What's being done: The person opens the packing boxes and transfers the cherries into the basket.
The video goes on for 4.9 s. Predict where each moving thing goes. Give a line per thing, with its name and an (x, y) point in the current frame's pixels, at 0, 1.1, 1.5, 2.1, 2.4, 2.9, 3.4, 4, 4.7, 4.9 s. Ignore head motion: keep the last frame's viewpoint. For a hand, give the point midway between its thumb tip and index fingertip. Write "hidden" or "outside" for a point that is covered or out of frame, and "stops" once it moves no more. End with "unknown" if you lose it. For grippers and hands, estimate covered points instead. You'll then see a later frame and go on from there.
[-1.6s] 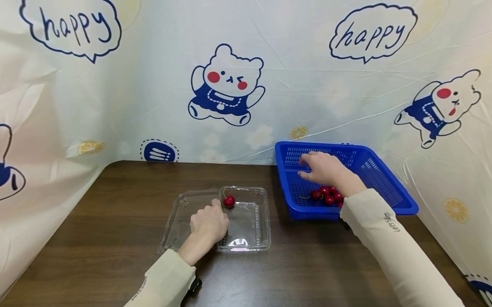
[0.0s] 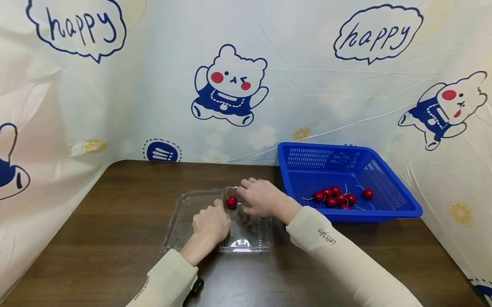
red cherry with stem: (231, 203) hidden hidden hidden hidden hidden hidden hidden (251, 181) (256, 176)
right hand: (234, 201) (229, 210) (230, 212) (229, 213) (229, 212) (230, 214) (232, 210) (233, 205) (243, 185) (247, 179)

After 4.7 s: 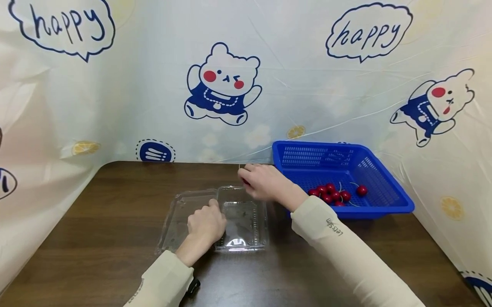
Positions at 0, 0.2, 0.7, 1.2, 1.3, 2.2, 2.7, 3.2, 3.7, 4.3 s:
red cherry with stem: (245, 181) (251, 175) (268, 164) (281, 159) (284, 159) (302, 158) (318, 161) (328, 167) (329, 174) hidden
right hand: (238, 184) (242, 178) (257, 168) (272, 164) (274, 164) (294, 162) (309, 166) (318, 172) (319, 178) unknown

